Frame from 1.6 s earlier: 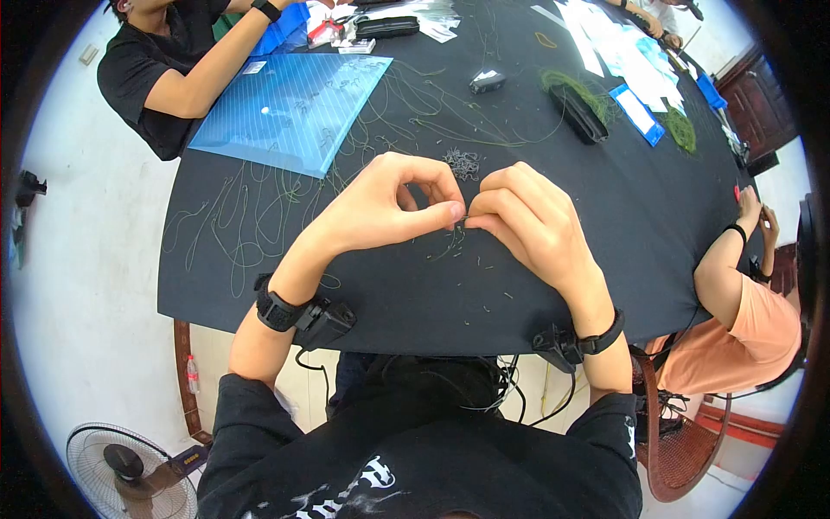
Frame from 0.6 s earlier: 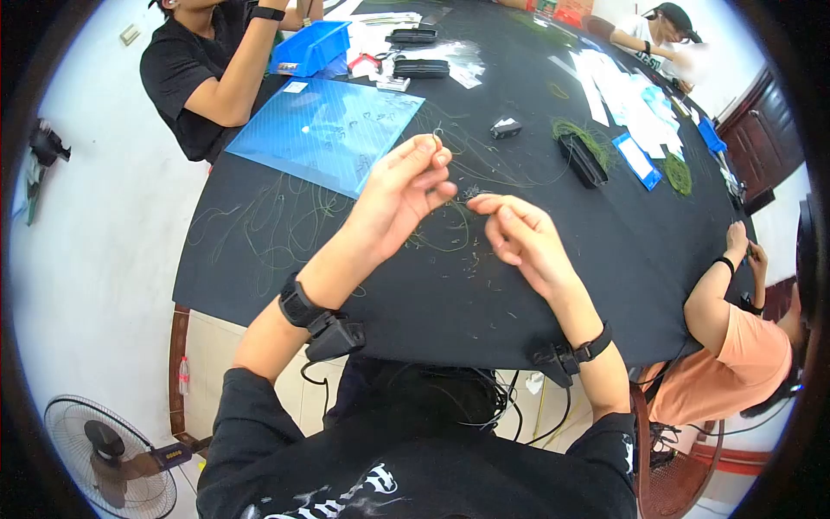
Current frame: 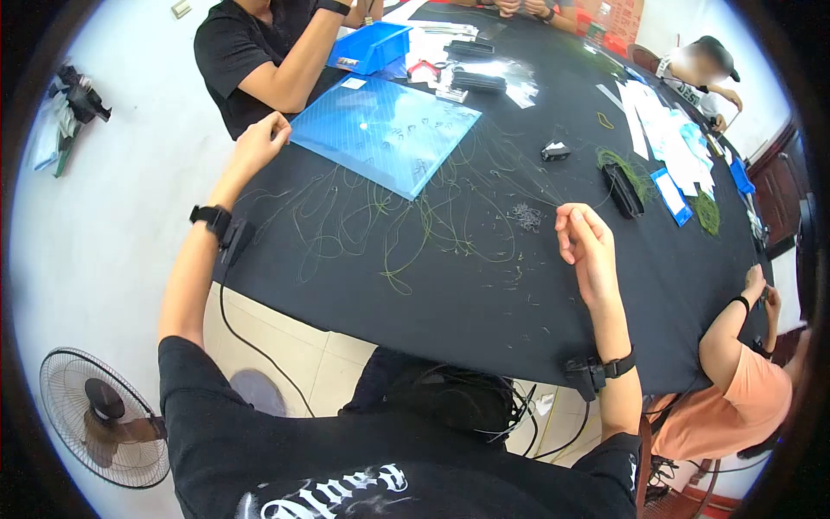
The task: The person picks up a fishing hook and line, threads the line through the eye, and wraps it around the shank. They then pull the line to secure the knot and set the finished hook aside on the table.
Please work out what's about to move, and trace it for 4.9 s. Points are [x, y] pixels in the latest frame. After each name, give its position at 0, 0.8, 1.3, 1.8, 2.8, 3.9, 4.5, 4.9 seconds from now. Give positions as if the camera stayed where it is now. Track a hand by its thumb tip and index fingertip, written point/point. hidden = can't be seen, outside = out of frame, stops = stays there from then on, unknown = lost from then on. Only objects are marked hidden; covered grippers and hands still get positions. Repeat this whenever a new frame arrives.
fishing hook with tied green line: [289, 134] [341, 116] hidden hidden hidden hidden hidden hidden
green fishing line: hidden hidden hidden hidden [547, 134] [577, 161] [559, 209] [546, 223]
left hand: [288, 128]/[282, 131] [340, 122]/[338, 117] [428, 186]/[437, 173] [436, 181]/[449, 182] [446, 203]/[456, 210] [440, 188]/[453, 196] [544, 222]/[549, 204] [538, 230]/[538, 221]
right hand: [576, 210]/[559, 212] [601, 203]/[581, 198] unknown

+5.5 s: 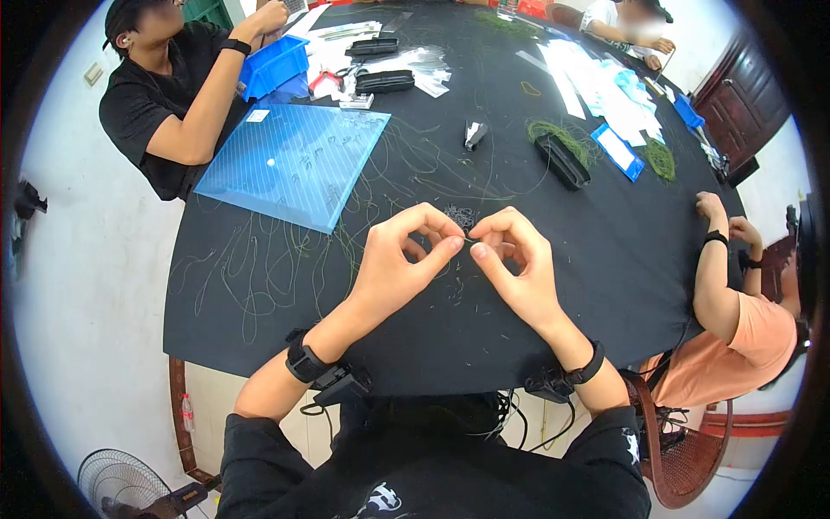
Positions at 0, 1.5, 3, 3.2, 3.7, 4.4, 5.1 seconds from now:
green fishing line: [468, 239] [471, 255] [483, 261] [502, 249] [519, 288] stops
left hand: [457, 241]/[457, 237] [456, 250]/[461, 245] [474, 257]/[490, 278] [476, 299]/[478, 307] [412, 248]/[431, 228] [464, 220]/[473, 210] [477, 237]/[485, 229]
right hand: [474, 246]/[476, 236] [478, 258]/[476, 259] [492, 258]/[491, 251] [534, 207]/[531, 202] [543, 200]/[537, 194] [520, 215]/[517, 209] [517, 218]/[516, 211]

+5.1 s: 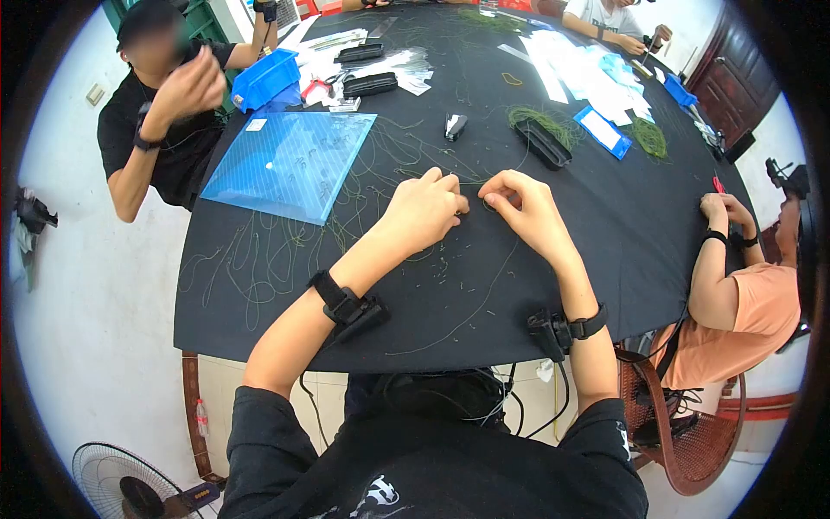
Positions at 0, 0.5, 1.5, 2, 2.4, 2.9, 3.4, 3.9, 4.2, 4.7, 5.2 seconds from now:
green fishing line: [503, 266] [500, 267] [480, 274] [480, 268] [478, 269] [473, 284] [475, 293] [458, 291] [444, 284] stops
small metal fishing hook: [460, 211] [457, 188] [454, 219] [447, 207] [452, 220] [450, 217] [444, 222] [446, 217] stops
left hand: [456, 217]/[463, 210] [451, 187]/[453, 186] [447, 220]/[454, 216] [440, 209]/[440, 201] [448, 220]/[442, 200] [424, 192]/[456, 212] [428, 201]/[458, 215] [437, 212]/[450, 217] [438, 215]/[447, 221] stops
right hand: [490, 195]/[489, 190] [476, 202]/[477, 195] [459, 219]/[451, 225] [456, 218]/[456, 202] [457, 220]/[455, 213] [458, 216]/[460, 210] [455, 225]/[455, 216] [457, 221]/[459, 214] [456, 217]/[456, 211] [452, 221]/[456, 193] [461, 215]/[460, 192]

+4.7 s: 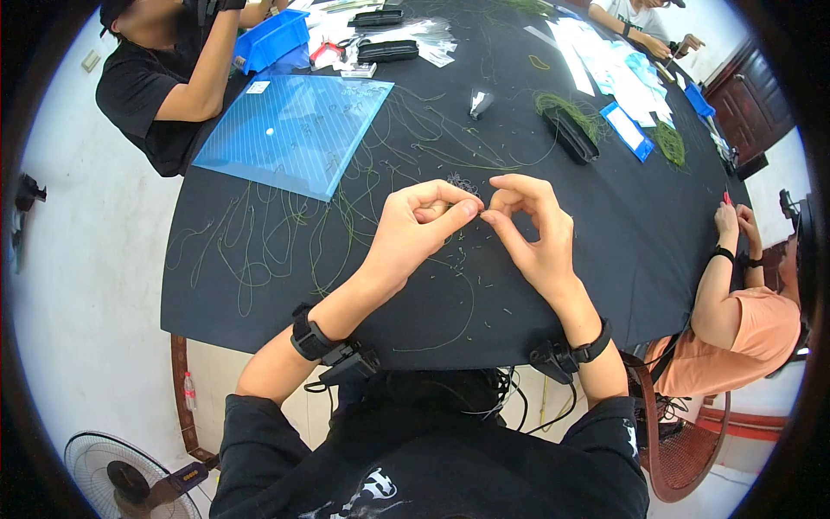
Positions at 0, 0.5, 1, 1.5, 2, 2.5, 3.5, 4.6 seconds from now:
green fishing line: [469, 283] [468, 285] [466, 284] [454, 212] [453, 223] [489, 229] [488, 231] [475, 223]
small metal fishing hook: [482, 210] [486, 210] [487, 212] [419, 153] [457, 183] [488, 226] [490, 230] [477, 217]
left hand: [474, 208]/[475, 208] [474, 212]/[475, 208] [470, 216]/[470, 211] [409, 148]/[421, 149] [445, 186]/[445, 178] [471, 226]/[476, 222] [473, 235]/[473, 229] [458, 218]/[458, 213]
right hand: [486, 214]/[496, 183] [496, 209]/[500, 184] [505, 200]/[501, 170] [566, 209]/[540, 231] [602, 181]/[584, 166] [508, 211]/[515, 198] [498, 223]/[508, 220] [481, 231]/[484, 226]

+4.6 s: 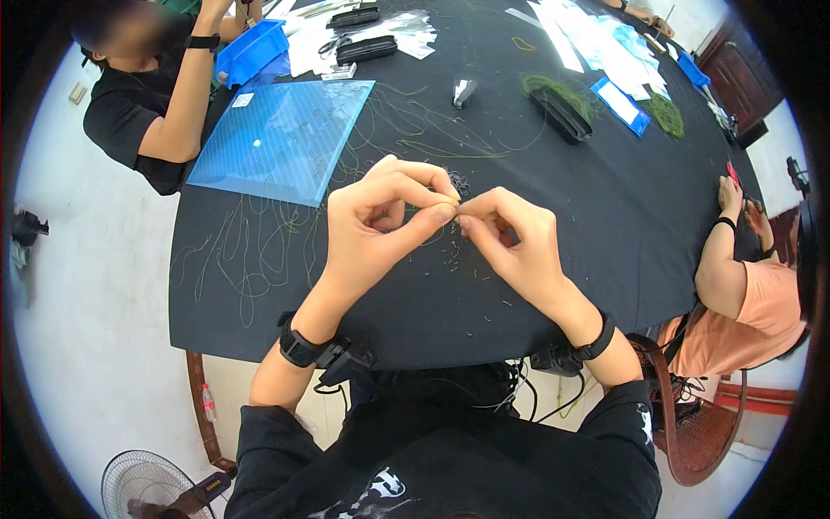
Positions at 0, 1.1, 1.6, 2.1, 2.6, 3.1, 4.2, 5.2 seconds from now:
green fishing line: [458, 215] [471, 227] [472, 228] [450, 223] [457, 219] [456, 226] [458, 232] [459, 232]
small metal fishing hook: [458, 210] [471, 231] [471, 232] [455, 204] [460, 212] [460, 205] [462, 211] [462, 213]
left hand: [438, 213]/[437, 208] [450, 237]/[451, 232] [452, 235]/[455, 232] [442, 208]/[441, 206] [448, 213]/[444, 212] [445, 208]/[442, 207] [449, 210]/[446, 208] [449, 214]/[445, 210]
right hand: [466, 223]/[468, 218] [482, 223]/[484, 215] [481, 225]/[486, 219] [454, 245]/[458, 239] [461, 224]/[461, 223] [459, 251]/[462, 245] [459, 247]/[464, 248] [469, 246]/[466, 244]

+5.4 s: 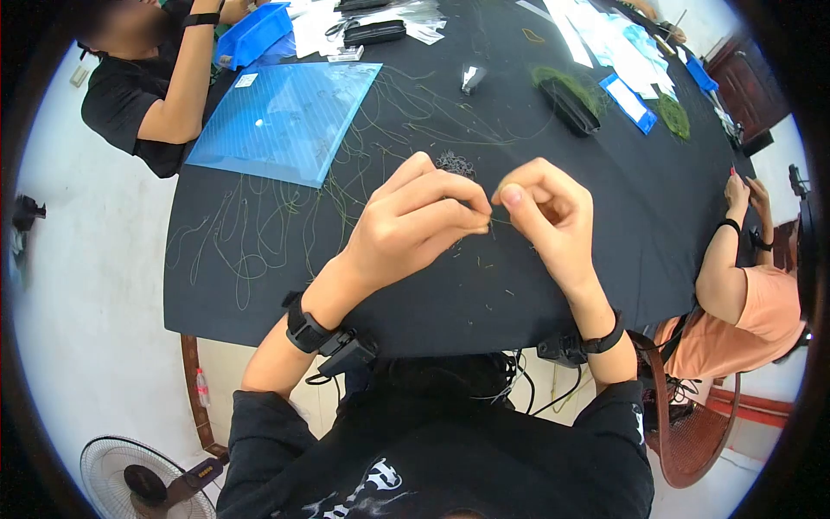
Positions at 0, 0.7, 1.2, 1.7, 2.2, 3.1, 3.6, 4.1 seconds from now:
green fishing line: [494, 215] [467, 213] [485, 222] [468, 219] [490, 226] [470, 218] [476, 216] [461, 220]
small metal fishing hook: [490, 224] [475, 196] [486, 219] [473, 197] [490, 222] [475, 199] [472, 194] [473, 204]
left hand: [474, 223]/[472, 220] [459, 196]/[455, 195] [471, 216]/[463, 212] [455, 194]/[451, 194] [478, 219]/[466, 214] [460, 194]/[451, 194] stops
right hand: [502, 194]/[499, 198] [473, 224]/[471, 231] [478, 204]/[478, 216] [475, 222]/[473, 232] [486, 198]/[482, 209] [471, 229]/[466, 233] [489, 217]/[487, 226] [477, 206]/[466, 220]

